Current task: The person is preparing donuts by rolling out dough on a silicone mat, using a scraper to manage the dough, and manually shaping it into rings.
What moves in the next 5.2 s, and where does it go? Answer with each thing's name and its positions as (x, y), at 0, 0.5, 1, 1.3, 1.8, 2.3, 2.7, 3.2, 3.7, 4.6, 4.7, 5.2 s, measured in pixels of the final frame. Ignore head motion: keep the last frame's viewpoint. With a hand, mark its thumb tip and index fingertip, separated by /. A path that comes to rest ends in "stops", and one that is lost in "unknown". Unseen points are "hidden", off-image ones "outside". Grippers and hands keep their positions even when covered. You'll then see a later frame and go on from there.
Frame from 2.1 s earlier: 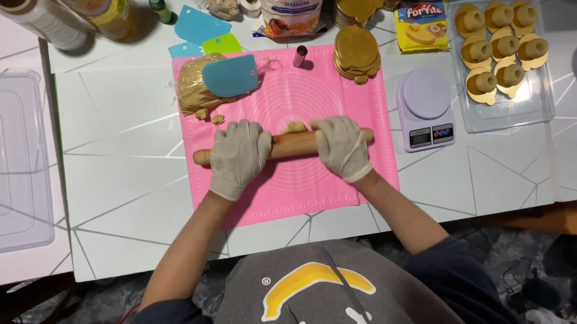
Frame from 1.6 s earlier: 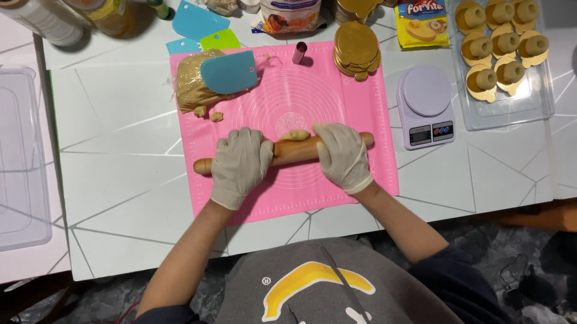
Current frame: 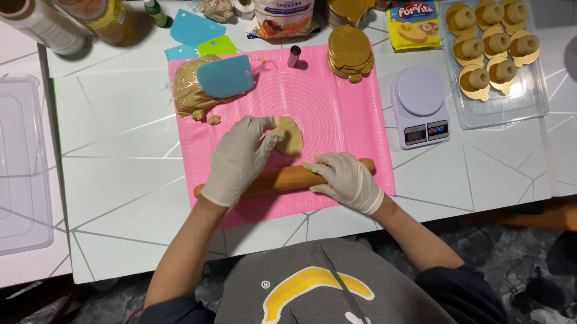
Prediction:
wooden rolling pin: (285, 179) (276, 128) (274, 128) (270, 112) (273, 123) (273, 135) (275, 148) (274, 136) (273, 147) (281, 190) (281, 189) (274, 138)
left hand: (276, 137)/(276, 126) (262, 130)/(247, 96) (264, 137)/(253, 101) (259, 99)/(247, 63) (268, 129)/(254, 90) (266, 147)/(256, 114) (267, 169)/(259, 136) (273, 126)/(255, 111) (278, 133)/(269, 124) (282, 126)/(274, 112) (286, 123)/(273, 95) (264, 151)/(247, 118)
right hand: (311, 189)/(307, 164) (299, 122)/(296, 100) (301, 125)/(294, 106) (298, 84)/(291, 78) (305, 110)/(298, 88) (308, 134)/(304, 107) (310, 160)/(311, 134) (299, 106)/(295, 100) (299, 118)/(294, 93) (303, 198)/(308, 169) (302, 198)/(306, 168) (295, 146)/(292, 118)

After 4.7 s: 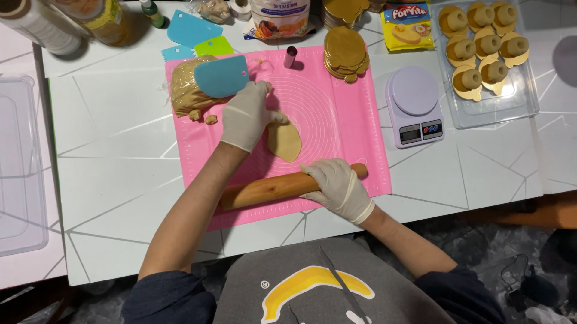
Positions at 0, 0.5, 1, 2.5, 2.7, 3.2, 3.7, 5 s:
wooden rolling pin: (279, 188) (272, 138) (261, 113) (256, 99) (257, 100) (267, 129) (266, 121) (277, 197)
small piece of pale dough: (283, 138) (281, 132) (281, 132) (281, 132) (281, 132) (284, 134) (285, 135) (294, 144)
left hand: (283, 123)/(270, 95) (262, 151)/(245, 117) (248, 107)/(236, 71) (270, 93)/(261, 74) (270, 95)/(258, 76) (282, 138)/(270, 124) (283, 107)/(274, 103) (300, 138)/(289, 151)
right hand: (300, 197)/(303, 167) (292, 145)/(289, 117) (282, 92)/(278, 70) (277, 70)/(291, 73) (276, 70)/(292, 78) (296, 128)/(289, 107) (279, 104)/(278, 93) (302, 206)/(298, 174)

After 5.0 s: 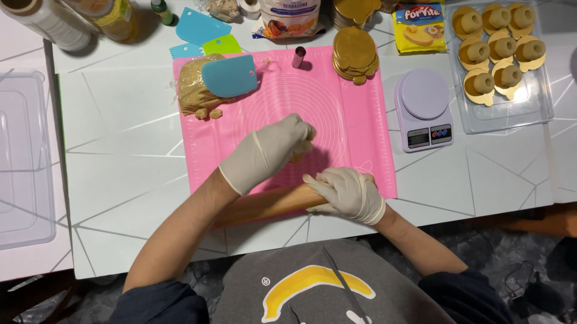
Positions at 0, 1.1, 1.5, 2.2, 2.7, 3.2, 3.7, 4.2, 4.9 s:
wooden rolling pin: (282, 201) (274, 137) (268, 119) (273, 127) (273, 128) (280, 148) (281, 163) (277, 151) (285, 204)
small piece of pale dough: (301, 148) (291, 144) (291, 144) (291, 144) (291, 144) (291, 144) (291, 144) (292, 133) (295, 148)
left hand: (308, 142)/(296, 155) (273, 153)/(258, 110) (265, 121)/(250, 77) (277, 148)/(260, 101) (273, 136)/(257, 98) (271, 155)/(260, 137) (276, 172)/(267, 131) (272, 136)/(259, 97) (278, 220)/(269, 178)
right hand: (307, 210)/(304, 178) (307, 133)/(301, 114) (305, 95)/(304, 90) (309, 123)/(303, 99) (309, 123)/(309, 99) (315, 143)/(316, 130) (315, 154)/(309, 129) (314, 120)/(313, 94) (320, 213)/(313, 181)

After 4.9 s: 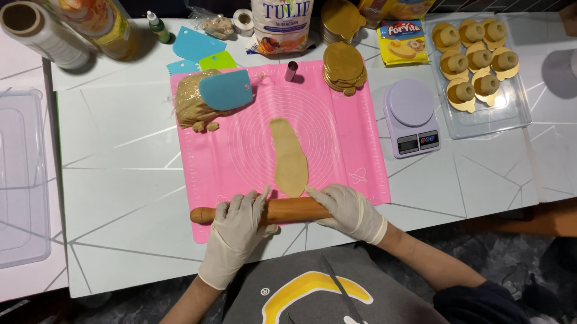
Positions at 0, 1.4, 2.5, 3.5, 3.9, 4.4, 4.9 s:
wooden rolling pin: (281, 212) (111, 136) (144, 137) stops
small piece of pale dough: (289, 157) (288, 161) (309, 120) (293, 119) (285, 114) (283, 106) (331, 105)
left hand: (275, 229)/(265, 187) (137, 165)/(112, 173) (317, 128)/(317, 128) (298, 100)/(293, 89) (274, 94)/(273, 87) (272, 95)/(274, 90) (290, 102)/(279, 76)
right hand: (316, 220)/(308, 189) (277, 130)/(281, 124) (317, 75)/(321, 67) (314, 98)/(309, 119) (296, 100)/(297, 83) (291, 97)/(287, 85) (331, 97)/(326, 81)

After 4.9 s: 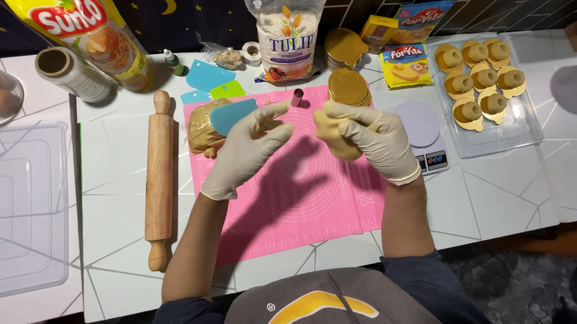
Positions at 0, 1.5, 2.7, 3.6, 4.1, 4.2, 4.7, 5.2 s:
small piece of pale dough: (335, 133) (321, 105) (308, 123) (292, 122) (299, 122) (305, 119) (305, 127) (304, 124)
left hand: (296, 132)/(286, 106) (323, 147)/(322, 120) (301, 127)/(292, 114) (295, 129)/(284, 124) (291, 119)/(285, 120) (306, 131)/(296, 111) (301, 124)/(300, 105) (301, 125)/(295, 111)
right hand: (335, 125)/(330, 110) (328, 102)/(318, 94) (299, 126)/(299, 121) (297, 130)/(286, 112) (293, 138)/(301, 104) (302, 134)/(310, 110) (314, 118)/(318, 115) (307, 131)/(309, 99)

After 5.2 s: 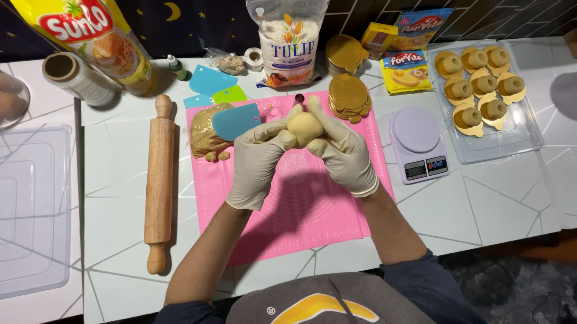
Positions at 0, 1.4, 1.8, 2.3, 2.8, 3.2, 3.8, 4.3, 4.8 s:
small piece of pale dough: (305, 129) (264, 138) (313, 146) (308, 149) (315, 141) (297, 136) (316, 137) (298, 144) (275, 141)
left hand: (302, 130)/(296, 116) (294, 136)/(278, 124) (317, 156)/(327, 134) (298, 158)/(303, 124) (327, 161)/(298, 93) (316, 154)/(301, 101) (321, 148)/(310, 109) (294, 155)/(288, 102) (262, 128)/(260, 92)
right hand: (308, 136)/(310, 104) (319, 150)/(309, 140) (291, 161)/(292, 121) (284, 160)/(288, 125) (295, 158)/(307, 137) (296, 155)/(292, 131) (323, 124)/(300, 100) (304, 148)/(291, 108) (287, 168)/(268, 124)

